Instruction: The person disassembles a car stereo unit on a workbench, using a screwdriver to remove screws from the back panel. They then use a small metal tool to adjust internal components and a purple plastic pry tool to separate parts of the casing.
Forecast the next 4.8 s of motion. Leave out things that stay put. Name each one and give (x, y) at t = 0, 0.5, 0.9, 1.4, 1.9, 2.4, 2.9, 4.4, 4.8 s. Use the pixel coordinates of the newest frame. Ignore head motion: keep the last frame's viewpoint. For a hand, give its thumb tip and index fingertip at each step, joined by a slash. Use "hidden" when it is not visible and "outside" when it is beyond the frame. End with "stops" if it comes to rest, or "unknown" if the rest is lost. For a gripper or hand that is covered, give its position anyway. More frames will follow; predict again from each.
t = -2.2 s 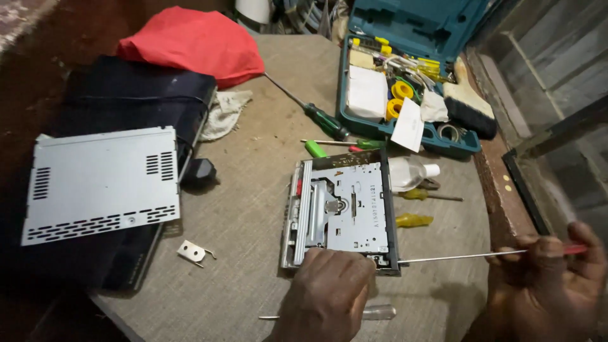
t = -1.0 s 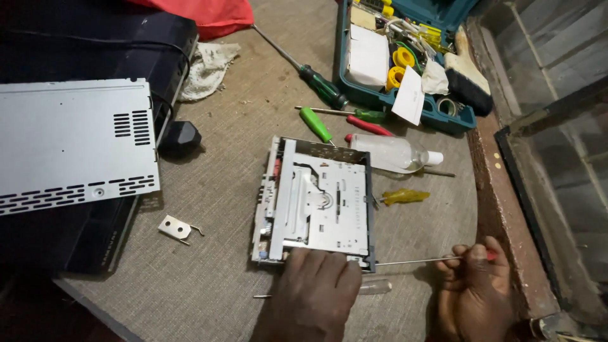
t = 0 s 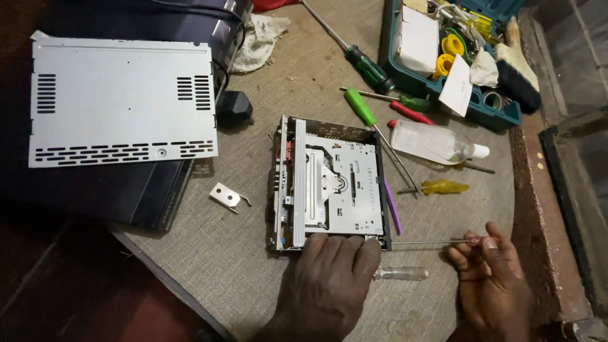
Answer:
open car stereo unit: (331, 185) (329, 186) (331, 185) (333, 185) (335, 186) (335, 186) (336, 186) (338, 185) (345, 187)
left hand: (370, 255)/(371, 249) (361, 250)/(376, 231) (359, 248)/(379, 230) (362, 247)/(380, 228) (364, 247)/(382, 228) (361, 247)/(383, 229) (364, 246)/(382, 228) (367, 247)/(385, 225) (368, 250)/(382, 224)
right hand: (486, 241)/(491, 228) (487, 242)/(484, 225) (487, 238)/(486, 225) (493, 246)/(492, 229) (496, 243)/(492, 221) (496, 237)/(491, 223) (501, 232)/(491, 226) (480, 246)/(483, 221) (479, 246)/(482, 224)

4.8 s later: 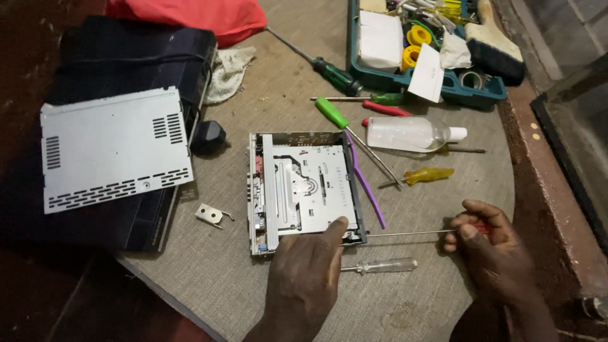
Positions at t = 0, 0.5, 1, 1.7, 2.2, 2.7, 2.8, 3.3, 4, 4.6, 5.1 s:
open car stereo unit: (305, 192) (321, 187) (319, 188) (316, 184) (271, 175) (275, 180) (274, 181) (298, 198) (311, 212) (312, 210) (316, 210)
long red-handled screwdriver: (444, 231) (475, 228) (457, 245) (449, 263) (370, 225) (382, 208) (385, 204) (398, 184) (403, 198) (402, 196) (408, 194)
left hand: (339, 249)/(341, 221) (334, 241)/(307, 202) (376, 249)/(323, 189) (330, 252)/(263, 177) (239, 249)/(221, 168) (240, 256)/(222, 168) (237, 256)/(223, 169) (197, 272)/(214, 197) (243, 311)/(225, 225) (252, 318)/(232, 255) (272, 301)/(229, 232)
right hand: (466, 231)/(468, 208) (505, 225)/(505, 205) (482, 209)/(468, 196) (419, 221)/(397, 222) (345, 231)/(337, 225) (354, 118)/(337, 103) (337, 117)/(321, 110) (362, 177)/(366, 179) (370, 192)/(377, 180) (370, 187)/(377, 177) (389, 181)/(378, 179)

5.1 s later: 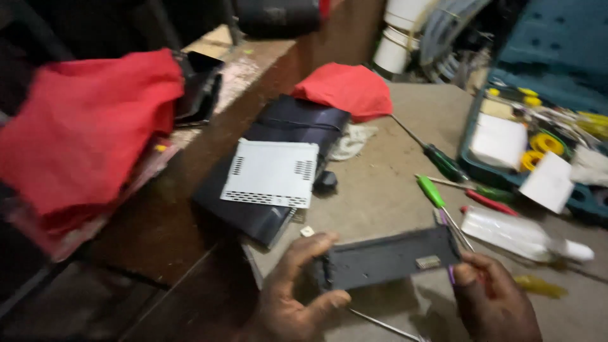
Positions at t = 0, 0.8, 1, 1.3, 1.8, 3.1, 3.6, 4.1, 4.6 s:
open car stereo unit: (389, 259) (386, 253) (387, 256) (382, 254) (376, 235) stops
long red-handled screwdriver: (485, 281) hidden hidden hidden hidden (382, 285) (486, 239) (443, 210) (439, 208)
left hand: (340, 296)/(327, 241) (339, 293)/(325, 237) (337, 296)/(324, 238) (334, 292)/(319, 236) (327, 265)/(317, 215) (339, 265)/(335, 266) (325, 253)/(327, 251) (319, 242)/(322, 244) (322, 241)/(324, 241)
right hand: (466, 261)/(457, 258) (433, 317)/(432, 322) (432, 309)/(434, 320) (394, 287)/(391, 282) (347, 248)/(352, 250) (351, 279)/(343, 271) (589, 213)/(546, 189) (591, 152)/(543, 153) (582, 150)/(539, 146)

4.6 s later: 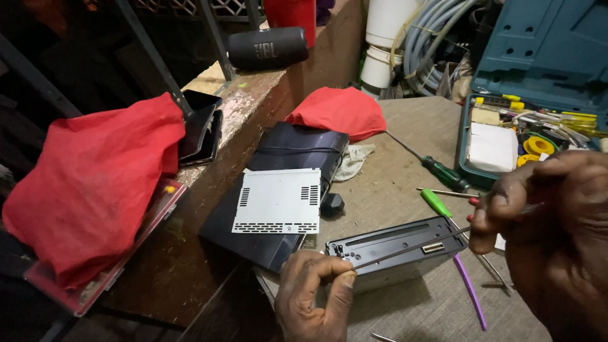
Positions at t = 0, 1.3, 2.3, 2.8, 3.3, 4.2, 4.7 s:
open car stereo unit: (395, 252) (395, 252) (395, 252) (395, 252) (395, 252) (385, 260) (390, 258)
long red-handled screwdriver: (461, 232) (462, 222) (429, 219) (425, 219) (422, 221) (379, 219) (346, 214)
left hand: (350, 272)/(350, 271) (348, 269)/(349, 267) (354, 270)/(349, 264) (355, 272)/(347, 262) (353, 269)/(347, 266) (344, 286)/(340, 246) (342, 288)/(333, 243)
right hand: (590, 173)/(547, 169) (553, 179)/(524, 152) (464, 170)/(445, 158) (458, 169)/(440, 157) (452, 171)/(439, 162) (366, 194)/(357, 150) (324, 187)/(318, 151)

